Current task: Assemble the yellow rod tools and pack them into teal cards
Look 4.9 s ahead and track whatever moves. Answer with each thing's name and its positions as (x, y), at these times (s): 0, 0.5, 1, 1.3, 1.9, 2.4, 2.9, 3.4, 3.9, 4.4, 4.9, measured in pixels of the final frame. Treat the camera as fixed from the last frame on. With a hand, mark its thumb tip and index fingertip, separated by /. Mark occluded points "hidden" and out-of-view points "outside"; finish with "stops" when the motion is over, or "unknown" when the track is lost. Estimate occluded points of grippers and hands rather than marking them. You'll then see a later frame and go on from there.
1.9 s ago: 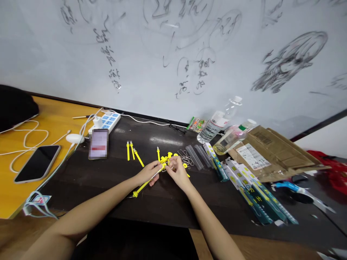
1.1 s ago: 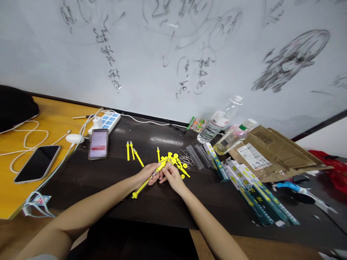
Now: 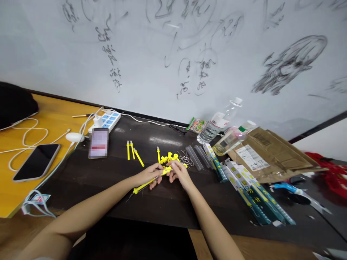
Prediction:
yellow rod tool with clear tube: (153, 179) (153, 179) (154, 179) (155, 179) (160, 174) (174, 168) (174, 170) (176, 165) (178, 166) (179, 166) (180, 170)
left hand: (165, 171)/(163, 172) (166, 174)/(162, 172) (167, 176)/(162, 175) (167, 175)/(163, 174) (166, 169)/(164, 170) (169, 179)/(171, 177) (168, 181)/(172, 178) (169, 181)/(169, 171) (170, 185)/(172, 170) (169, 181)/(172, 172) (169, 181)/(171, 173)
right hand: (171, 164)/(168, 166) (167, 171)/(165, 169) (167, 170)/(168, 174) (167, 168)/(169, 172) (171, 166)/(171, 161) (183, 159)/(183, 154) (181, 160)/(177, 157) (178, 161)/(172, 158) (182, 159)/(177, 157) (186, 156)/(179, 155) (204, 158)/(195, 151)

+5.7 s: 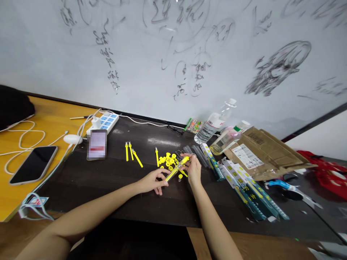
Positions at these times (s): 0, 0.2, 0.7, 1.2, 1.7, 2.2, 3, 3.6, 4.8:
yellow rod tool with clear tube: (177, 169) (180, 170) (183, 172) (181, 172) (179, 171) (179, 169) (174, 164) (167, 172) (155, 162)
long teal and white box: (240, 191) (240, 191) (240, 191) (240, 191) (240, 191) (240, 191) (240, 191) (240, 191) (211, 190)
left hand: (169, 184)/(170, 174) (169, 186)/(171, 175) (167, 186)/(171, 171) (166, 186)/(170, 170) (167, 186)/(170, 170) (167, 178)/(166, 177) (164, 174)/(164, 174) (164, 174)/(169, 167) (160, 166)/(160, 156)
right hand: (194, 155)/(186, 156) (196, 154)/(189, 157) (201, 156)/(197, 157) (197, 156)/(193, 157) (195, 156)/(191, 157) (191, 155)/(187, 156) (212, 174)/(209, 169) (184, 172)/(183, 165) (198, 181)/(198, 175)

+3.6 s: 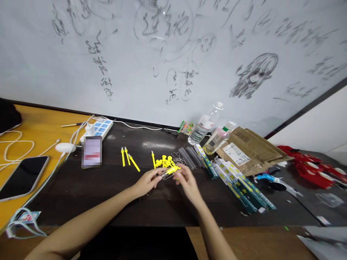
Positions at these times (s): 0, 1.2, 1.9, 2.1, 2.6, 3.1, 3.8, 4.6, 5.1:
yellow rod tool with clear tube: (164, 174) (152, 166) (152, 167) (153, 167) (155, 170) (157, 176) (160, 180) (159, 183) (159, 178)
long teal and white box: (232, 187) (207, 188) (181, 188) (182, 188) (183, 190) (188, 195) (197, 199) (189, 201) (188, 203)
left hand: (162, 177)/(167, 169) (157, 169)/(157, 159) (160, 170)/(156, 163) (160, 171)/(155, 163) (161, 176)/(161, 165) (162, 180)/(166, 174) (160, 183)/(164, 177) (161, 186)/(157, 180) (156, 175)/(159, 166)
right hand: (181, 173)/(180, 166) (195, 180)/(194, 175) (169, 182)/(164, 168) (169, 182)/(164, 168) (167, 181)/(164, 170) (172, 187)/(166, 176) (178, 189)/(173, 179) (171, 194)/(169, 181) (167, 192)/(165, 181)

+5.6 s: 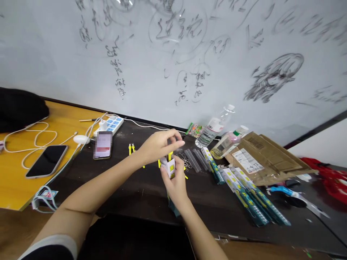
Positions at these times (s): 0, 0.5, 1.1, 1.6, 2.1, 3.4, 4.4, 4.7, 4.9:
long teal and white box: (172, 188) (174, 189) (175, 193) (175, 194) (175, 194) (172, 169) (170, 172) stops
left hand: (182, 143)/(180, 142) (172, 149)/(177, 144) (182, 164)/(185, 163) (177, 157)/(174, 161) (177, 162)/(172, 164) (178, 160)/(180, 146) (179, 155)/(174, 141) stops
right hand: (163, 168)/(170, 156) (168, 168)/(181, 155) (165, 171)/(177, 158) (166, 174)/(180, 160) (167, 174)/(183, 161) (177, 163)/(190, 151) (182, 152)/(181, 148) (184, 147)/(181, 147) (182, 148)/(180, 150)

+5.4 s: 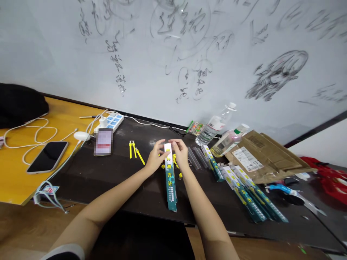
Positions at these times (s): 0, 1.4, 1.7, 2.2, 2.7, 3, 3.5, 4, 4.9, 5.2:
long teal and white box: (170, 177) (165, 157) (164, 157) (168, 156) (165, 155) (164, 155) (165, 155) (163, 156) (163, 156) (154, 159)
left hand: (170, 152)/(165, 140) (157, 144)/(150, 141) (158, 145)/(149, 143) (158, 145)/(153, 147) (174, 164)/(176, 156) (175, 165)/(178, 158) (175, 168)/(179, 160) (175, 169)/(177, 161) (161, 154)/(160, 143) (152, 144)/(145, 140)
right hand: (174, 142)/(171, 142) (179, 173)/(179, 165) (182, 170)/(182, 163) (186, 165)/(185, 158) (181, 162)/(183, 161) (182, 164)/(181, 160) (179, 166)/(180, 158) (179, 168)/(181, 171) (169, 170)/(171, 163) (161, 180)/(158, 174)

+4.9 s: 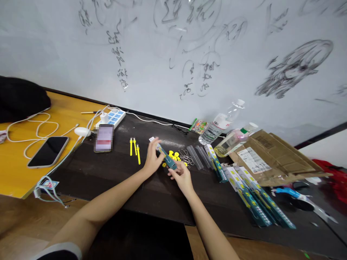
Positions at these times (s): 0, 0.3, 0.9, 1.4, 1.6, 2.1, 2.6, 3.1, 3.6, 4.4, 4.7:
long teal and white box: (164, 155) (155, 158) (155, 156) (163, 155) (172, 151) (207, 149) (207, 150) (212, 152) (209, 160) (208, 158) (208, 157)
left hand: (161, 153)/(161, 141) (153, 142)/(146, 137) (151, 137)/(148, 133) (154, 141)/(150, 134) (155, 143)/(150, 134) (169, 160)/(169, 146) (169, 161)/(172, 150) (169, 162)/(172, 152) (170, 163)/(173, 153) (171, 164)/(174, 154) (162, 150)/(165, 144)
right hand: (169, 169)/(172, 162) (161, 180)/(158, 173) (160, 180)/(163, 171) (166, 173)/(171, 164) (174, 168)/(178, 160) (206, 163)/(213, 160) (206, 161)/(212, 159) (208, 162)/(216, 161) (208, 169)/(215, 168) (211, 168)/(216, 169) (211, 166)/(216, 166)

